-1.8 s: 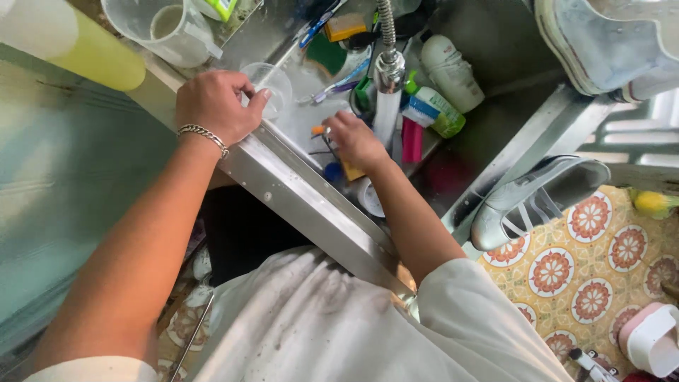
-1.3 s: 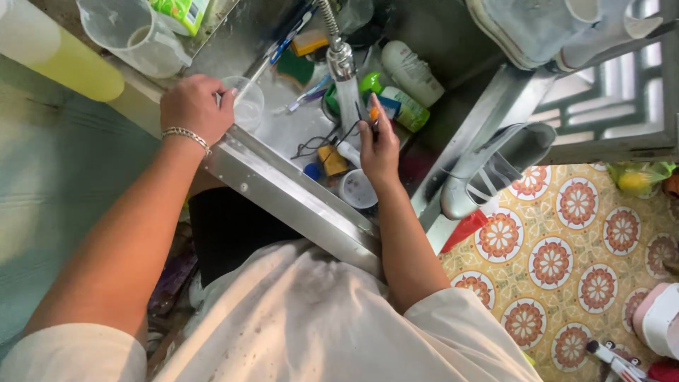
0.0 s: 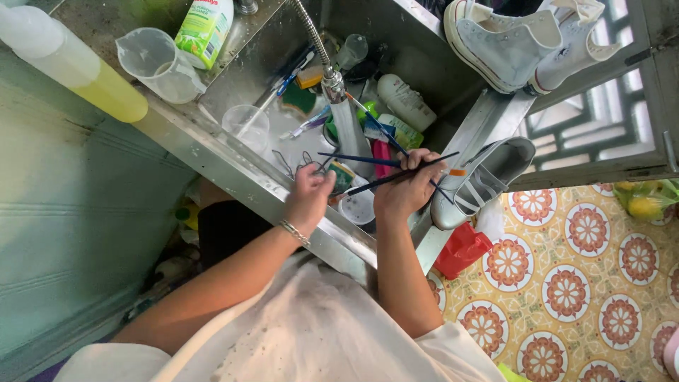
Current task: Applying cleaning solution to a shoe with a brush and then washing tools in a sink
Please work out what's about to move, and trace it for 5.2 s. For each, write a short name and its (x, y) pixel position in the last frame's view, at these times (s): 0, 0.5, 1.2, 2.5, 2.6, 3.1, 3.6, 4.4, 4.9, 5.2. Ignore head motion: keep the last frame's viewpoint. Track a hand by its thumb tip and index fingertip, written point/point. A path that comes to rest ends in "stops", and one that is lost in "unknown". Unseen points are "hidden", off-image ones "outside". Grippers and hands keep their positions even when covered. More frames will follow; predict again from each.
first bunch of blue paintbrushes: (398, 168) (377, 163) (336, 151) (257, 158) (280, 151) (353, 141) (338, 124) (181, 37) outside outside
left hand: (333, 169)/(318, 166) (344, 131)/(343, 142) (309, 122)/(313, 120) (329, 154)/(325, 149) (337, 155)/(333, 150) (323, 170)/(327, 147) (315, 166)/(305, 139) (221, 127)/(223, 131) stops
right hand: (443, 164)/(427, 159) (431, 163)/(407, 161) (430, 154)/(410, 154) (331, 210)/(334, 166) (319, 181)/(329, 144) (369, 153)/(364, 149) (382, 110)/(367, 118) (242, 131)/(240, 114) (257, 143)/(261, 131) (254, 135)/(254, 129)

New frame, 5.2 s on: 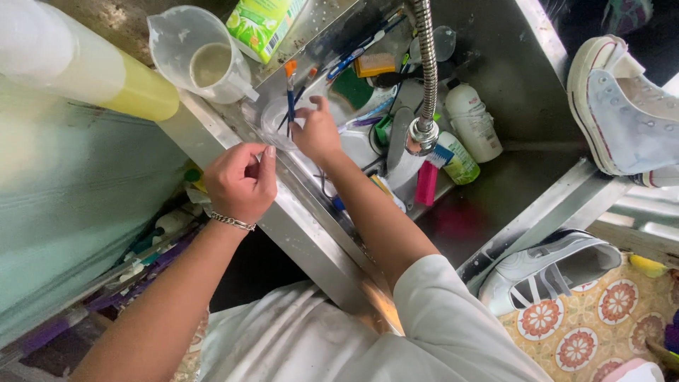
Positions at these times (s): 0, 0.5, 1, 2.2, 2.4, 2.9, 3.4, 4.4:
first bunch of blue paintbrushes: (294, 100) (294, 100) (294, 100) (294, 100) (294, 100) (311, 56) (313, 62) (335, 128)
pair of light blue and purple toothbrushes: (368, 115) (382, 108) (376, 105) (378, 65) (372, 50) (357, 55) (353, 56) (355, 103)
right hand: (293, 127)/(294, 119) (343, 118)/(348, 111) (351, 125)/(374, 112) (347, 66)/(372, 86) (333, 65)/(367, 81) (324, 72)/(344, 80) (320, 79)/(339, 84) (338, 119)/(345, 127)

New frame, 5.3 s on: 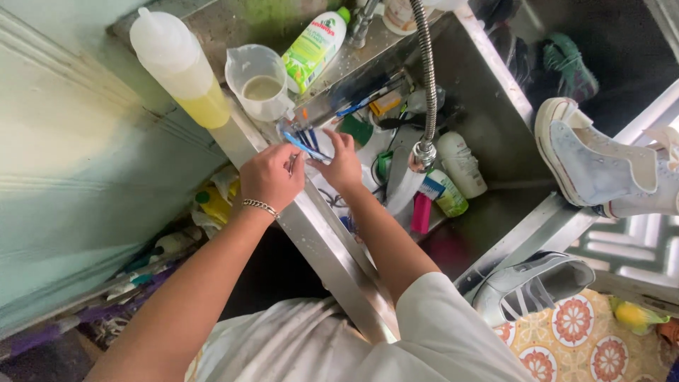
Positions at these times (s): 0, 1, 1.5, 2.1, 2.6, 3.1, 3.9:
pair of light blue and purple toothbrushes: (302, 146) (323, 166) (309, 159) (305, 153) stops
right hand: (309, 166)/(325, 131) (342, 180)/(339, 170) (319, 155)/(317, 153) (337, 147)/(353, 129) (361, 125)/(346, 128) (331, 139)/(329, 131) (349, 109)/(356, 122)

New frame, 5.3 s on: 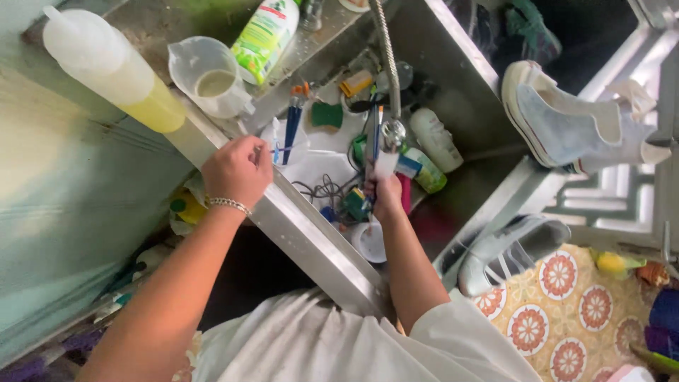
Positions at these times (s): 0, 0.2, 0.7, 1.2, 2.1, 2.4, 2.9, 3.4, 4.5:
second bunch of blue paintbrushes: (375, 143) (371, 177) (370, 184) (339, 165) (353, 181) (354, 170) (344, 158) (354, 164) (335, 143)
dark blue toothbrush with white head: (370, 159) (378, 188) (403, 227) (394, 225) (404, 267) (396, 254) (393, 231) (420, 220) (431, 215)
left hand: (266, 148)/(263, 149) (267, 150)/(261, 148) (380, 187)/(360, 159) (343, 148)/(346, 142) (363, 158)/(365, 151) (360, 160)/(366, 152) (339, 142)/(340, 138) (344, 142)/(344, 140) (353, 162)/(351, 159)
right hand: (375, 160)/(371, 165) (373, 170)/(370, 171) (373, 207)/(372, 207) (375, 198)/(368, 197) (367, 220)/(366, 223) (378, 217)/(371, 210) (375, 212)/(363, 197) (392, 194)/(389, 196) (416, 197)/(411, 186)

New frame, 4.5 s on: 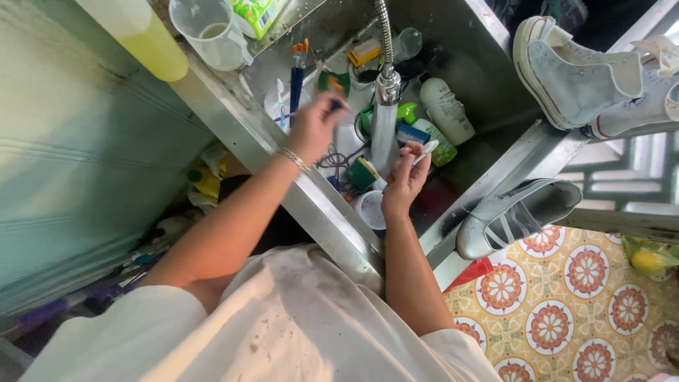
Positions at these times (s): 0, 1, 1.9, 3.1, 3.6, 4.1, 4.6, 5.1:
second bunch of blue paintbrushes: (334, 98) (286, 81) stops
dark blue toothbrush with white head: (420, 156) (376, 135) (304, 109) (307, 102) stops
left hand: (349, 113)/(348, 111) (289, 99)/(279, 68) (265, 98)/(261, 102) stops
right hand: (414, 152)/(410, 142) (370, 140)/(371, 135) (303, 119)/(306, 111) (320, 81)/(330, 78) (362, 85)/(363, 89) (382, 128)/(391, 115) (376, 142)/(380, 142) (360, 126)/(363, 124)

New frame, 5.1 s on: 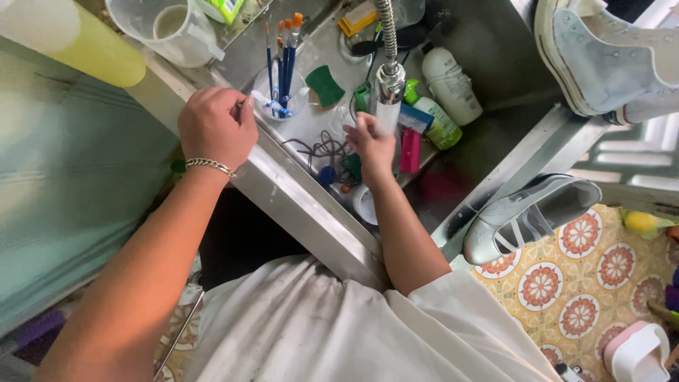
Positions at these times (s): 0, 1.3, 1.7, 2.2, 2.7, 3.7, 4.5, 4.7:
dark shoelace: (320, 149) (320, 162) (398, 160) (492, 169) (421, 158) (407, 162) stops
white plastic cup: (365, 204) (365, 204) (365, 204) (365, 204) (365, 204) (351, 149) (380, 112) (376, 111)
left hand: (248, 104)/(244, 106) (252, 97)/(247, 108) (259, 95)/(254, 102) (422, 216)/(424, 182) (415, 156)/(419, 158) (366, 157)/(365, 147) (384, 131)/(389, 126) (385, 128)/(388, 125)
right hand: (357, 119)/(360, 115) (332, 165)/(317, 161) (401, 135)/(410, 131) (527, 123)/(594, 90) (409, 183)/(449, 144) (406, 150)/(406, 162) (412, 148)/(412, 157) (411, 147)/(411, 156)

